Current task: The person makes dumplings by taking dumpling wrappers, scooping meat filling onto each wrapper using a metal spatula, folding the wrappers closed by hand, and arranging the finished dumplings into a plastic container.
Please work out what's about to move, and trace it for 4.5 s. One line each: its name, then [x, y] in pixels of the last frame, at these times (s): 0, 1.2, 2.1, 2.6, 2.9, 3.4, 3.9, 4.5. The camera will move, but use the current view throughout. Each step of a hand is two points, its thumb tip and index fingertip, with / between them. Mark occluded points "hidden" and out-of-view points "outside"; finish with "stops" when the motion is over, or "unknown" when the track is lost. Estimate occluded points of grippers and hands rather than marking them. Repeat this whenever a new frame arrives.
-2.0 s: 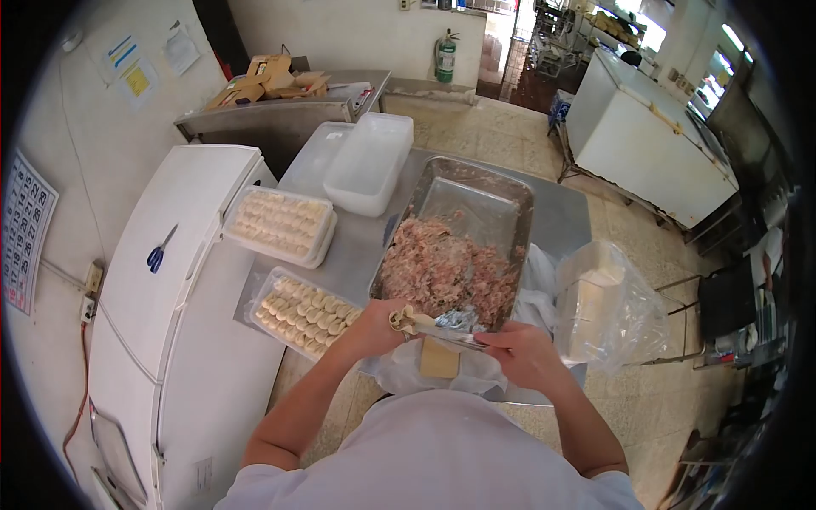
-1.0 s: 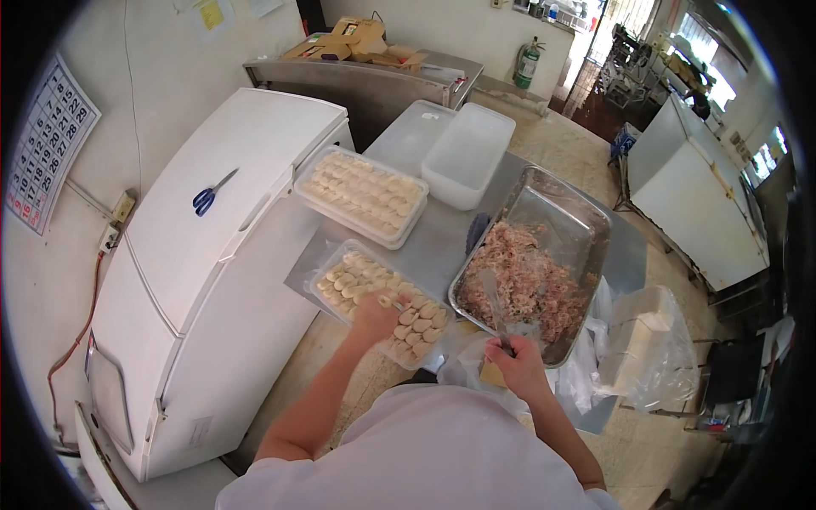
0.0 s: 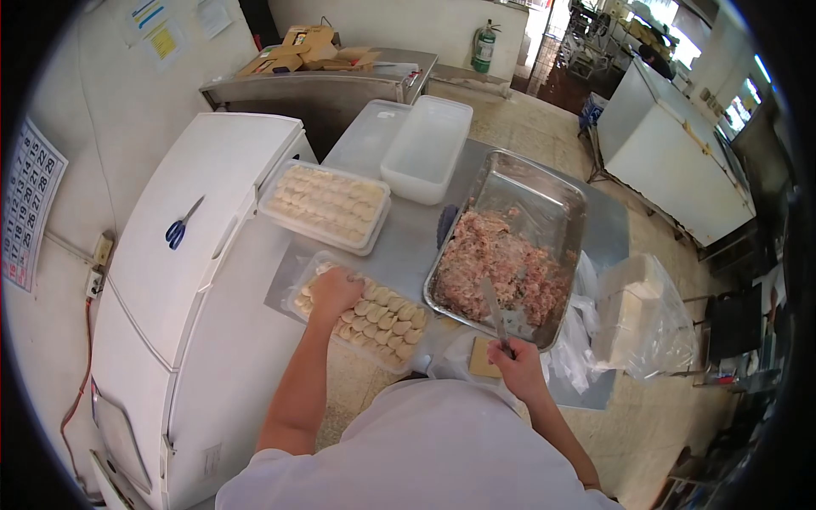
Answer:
metal spatula: [497, 319] [552, 343] [559, 316] [554, 326] [547, 337] [537, 334] [536, 324] [535, 341]
dumpling wrapper: [485, 358] [486, 359] [438, 328] [451, 332] [450, 326] [475, 319] [499, 300] [490, 310]
left hand: [363, 282]/[350, 288] [495, 358]/[489, 357] [426, 318]/[443, 313] [438, 316]/[456, 313] [437, 309]/[459, 307] [464, 301]/[482, 300] [493, 282]/[511, 287] [513, 341]/[514, 323]
right hand: [492, 350]/[491, 355] [551, 373]/[548, 379] [578, 339]/[574, 328] [573, 344]/[572, 345] [566, 354]/[565, 355] [547, 355]/[540, 341] [554, 357]/[548, 340] [544, 361]/[538, 346]

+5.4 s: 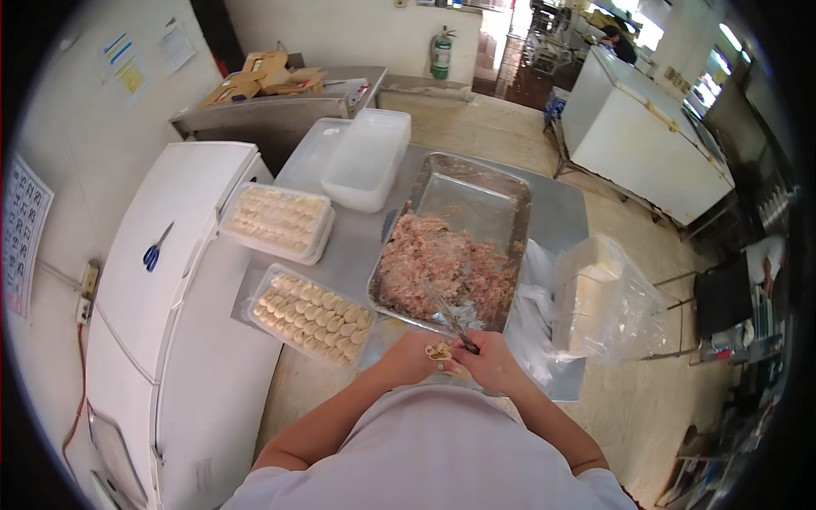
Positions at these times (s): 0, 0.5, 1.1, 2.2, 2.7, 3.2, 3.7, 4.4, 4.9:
metal spatula: [451, 320] [432, 308] [435, 315] [517, 332] [482, 316] [471, 319] [497, 301] [484, 306] [471, 333]
dumpling wrapper: [441, 353] [304, 294] [280, 284] hidden hidden hidden hidden hidden hidden
dumpling wrapper: [446, 358] [446, 358] [446, 358] [452, 357] [459, 357] [415, 338] [394, 326] stops
left hand: [456, 365]/[452, 352] [316, 290]/[310, 294] [298, 295]/[285, 294] [461, 366]/[461, 363] [465, 349]/[464, 350] [407, 335]/[416, 328] [376, 313]/[394, 308] [371, 311]/[394, 305] [372, 306]/[395, 302]
right hand: [454, 352]/[456, 352] [431, 342]/[436, 349] [433, 345]/[435, 353] [510, 358]/[507, 361] [476, 354]/[474, 356] [465, 356]/[465, 364] [507, 319]/[504, 311] [505, 325]/[495, 314] [497, 339]/[488, 336]

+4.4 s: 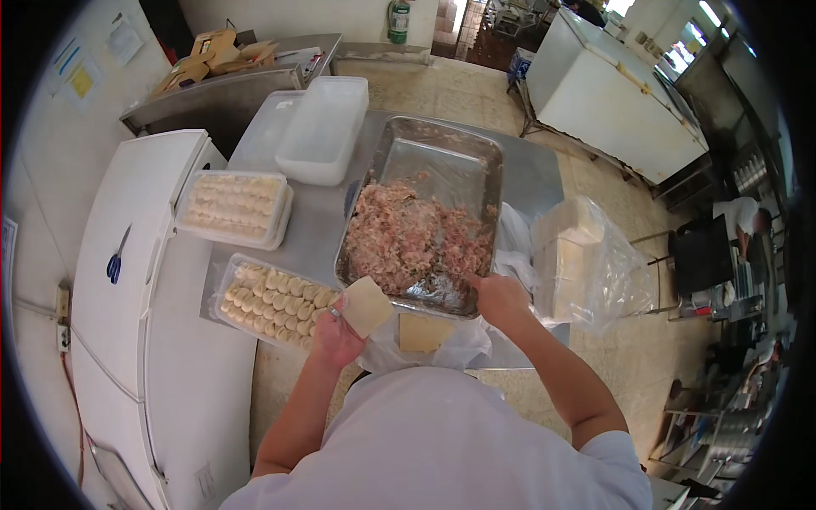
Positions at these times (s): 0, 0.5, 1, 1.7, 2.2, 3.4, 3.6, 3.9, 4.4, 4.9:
metal spatula: [462, 277] [450, 307] [459, 284] [433, 304] [410, 298] [435, 308] [416, 291] [423, 302] [419, 315] [419, 278]
dumpling wrapper: [366, 306] [368, 304] [364, 306] [356, 300] [382, 284] [386, 273] [388, 271] [396, 271] [383, 299] [389, 319]
left hand: [341, 295]/[365, 285] [341, 289]/[365, 282] [342, 291]/[366, 285] [332, 286]/[356, 279] [355, 272]/[381, 265] [357, 261]/[384, 252] [362, 256]/[392, 252] [369, 259]/[398, 259] [397, 318]/[391, 303] [414, 325]/[401, 324]
right hand: [485, 296]/[474, 285] [479, 311]/[468, 308] [490, 306]/[477, 296] [459, 315]/[452, 309] [442, 319]/[429, 304] [457, 327]/[446, 307] [450, 322]/[435, 302] [440, 325]/[430, 306] [456, 335]/[437, 321] [409, 328]/[407, 324]

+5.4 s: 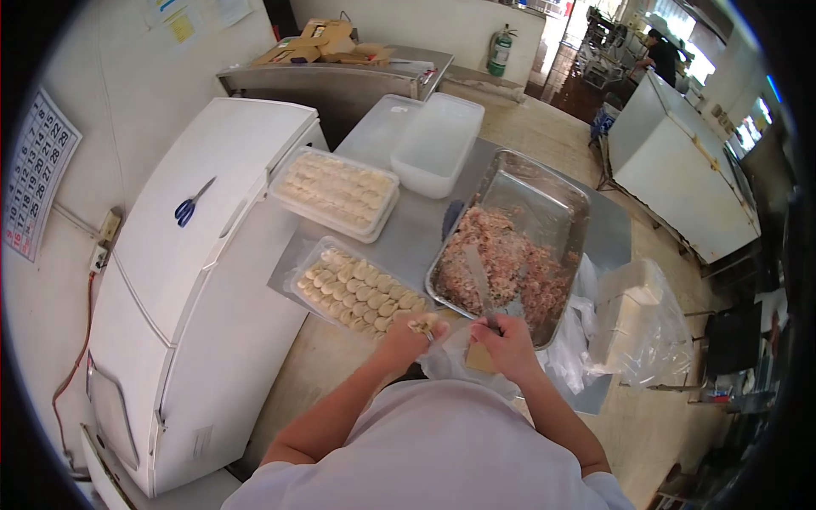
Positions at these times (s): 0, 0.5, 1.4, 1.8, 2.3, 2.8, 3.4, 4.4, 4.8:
metal spatula: [485, 293] [462, 300] [498, 304] [546, 315] [561, 331] [561, 305] [554, 322] [534, 337] [516, 324]
dumpling wrapper: [425, 326] [335, 250] [335, 250] hidden hidden hidden hidden hidden hidden
dumpling wrapper: [482, 357] [482, 357] [482, 357] [482, 357] [484, 350] [480, 338] [459, 337] [456, 320] [488, 307]
left hand: [441, 328]/[436, 333] [348, 255]/[340, 256] [354, 253]/[348, 253] [500, 363]/[498, 355] [500, 366]/[504, 358] [489, 326]/[495, 328] [461, 319]/[468, 321] [452, 301]/[468, 301] [477, 290]/[498, 288]
right hand: [475, 327]/[472, 333] [455, 332]/[454, 339] [491, 337]/[488, 345] [535, 346]/[531, 348] [558, 359]/[553, 358] [581, 323]/[571, 315] [572, 340]/[570, 343] [557, 348]/[549, 340] [533, 355]/[527, 334]

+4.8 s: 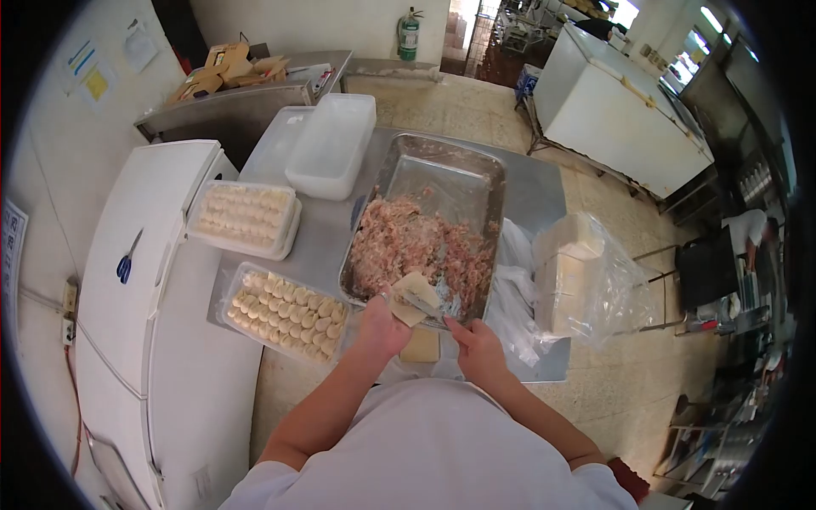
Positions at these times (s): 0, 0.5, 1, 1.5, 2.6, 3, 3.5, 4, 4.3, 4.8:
metal spatula: [432, 311] [435, 308] [469, 308] [457, 316] [425, 311] [422, 307] [424, 316] [449, 316] [426, 293] [388, 287]
dumpling wrapper: [412, 297] [402, 288] [386, 300] [382, 308] [389, 303] [399, 293] [399, 283] [391, 302] [404, 328] [335, 314]
left hand: [385, 285]/[407, 278] [381, 277]/[402, 271] [361, 286]/[377, 280] [358, 292]/[375, 288] [363, 288]/[384, 284] [370, 277]/[395, 273] [394, 314]/[395, 304] [401, 323]/[389, 308] [411, 347]/[401, 335] [329, 318]/[329, 324]
right hand: [460, 340]/[446, 320] [471, 337]/[453, 316] [488, 325]/[488, 326] [488, 329]/[477, 324] [451, 330]/[438, 315] [460, 340]/[442, 318] [442, 340]/[432, 322] [469, 334]/[466, 321] [413, 336]/[412, 336] [385, 326]/[386, 330]

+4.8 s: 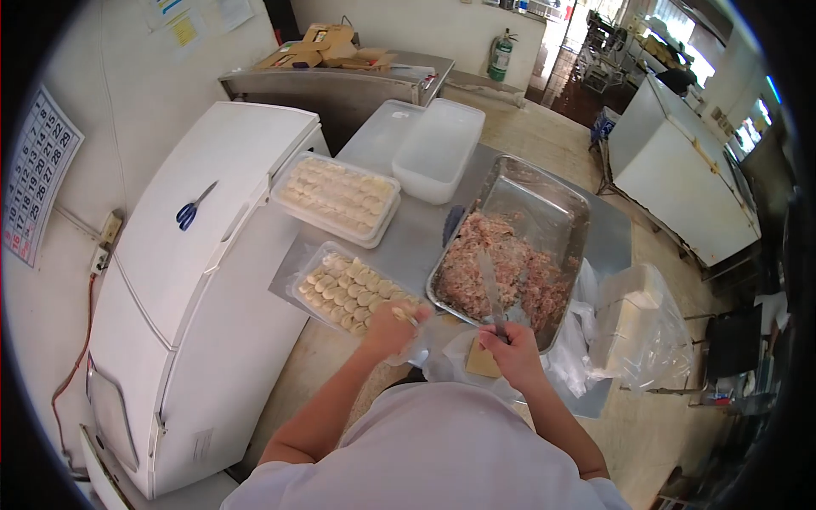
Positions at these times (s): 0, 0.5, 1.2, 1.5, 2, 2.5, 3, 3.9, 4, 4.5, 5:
metal spatula: [493, 298] [473, 311] [515, 317] [540, 321] [554, 338] [528, 339] [519, 345] [542, 338] [542, 343] [527, 336] [532, 322]
dumpling wrapper: [407, 312] [333, 261] hidden hidden hidden hidden hidden hidden hidden hidden hidden
dumpling wrapper: [482, 358] [482, 358] [482, 358] [482, 358] [488, 358] [495, 358] [451, 334] [455, 327] [458, 325] [494, 316] [506, 306]
left hand: [421, 316]/[417, 322] [341, 271]/[330, 271] [369, 271]/[365, 268] [495, 369]/[493, 360] [496, 367]/[499, 361] [498, 356]/[495, 356] [446, 323]/[458, 321] [445, 307]/[461, 308] [447, 304]/[464, 305] [488, 296]/[504, 299] [500, 282]/[516, 288]
right hand: [483, 334]/[480, 338] [464, 343]/[461, 344] [504, 348]/[500, 354] [529, 352]/[525, 352] [545, 368]/[540, 369] [526, 369]/[527, 379] [523, 376]/[520, 375] [563, 350]/[561, 351] [566, 355]/[563, 356] [537, 362]/[534, 346] [548, 363]/[545, 339]

